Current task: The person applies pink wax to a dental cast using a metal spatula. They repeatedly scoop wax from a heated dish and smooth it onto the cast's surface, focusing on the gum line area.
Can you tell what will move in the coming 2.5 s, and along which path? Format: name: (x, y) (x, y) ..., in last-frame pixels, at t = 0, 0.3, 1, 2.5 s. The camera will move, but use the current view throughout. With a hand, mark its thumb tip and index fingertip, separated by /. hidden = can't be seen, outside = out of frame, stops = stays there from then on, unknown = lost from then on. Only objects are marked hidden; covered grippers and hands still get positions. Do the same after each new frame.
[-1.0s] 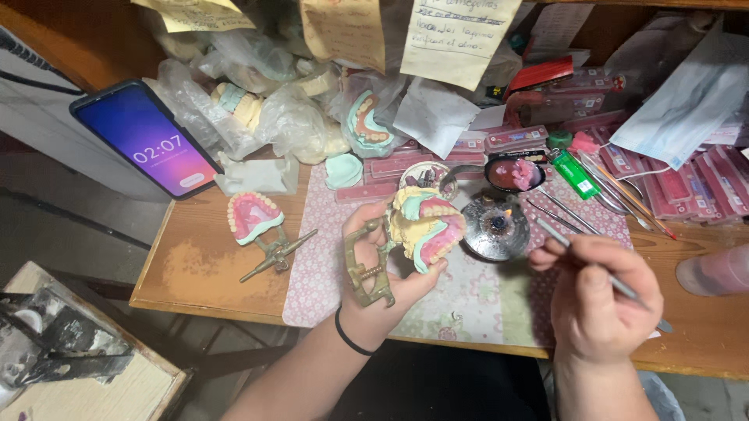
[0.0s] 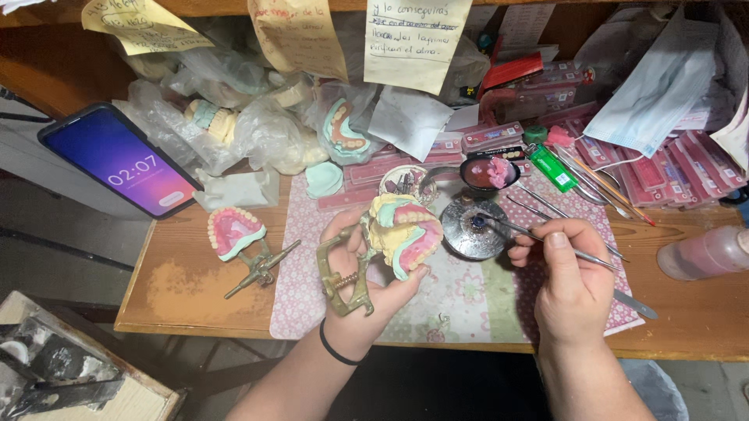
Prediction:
metal wax spatula: (552, 244) (551, 243) (564, 218) (488, 283)
right hand: (554, 232)/(538, 235) (555, 232)/(538, 234) (562, 206)/(546, 203) (493, 296)/(473, 278)

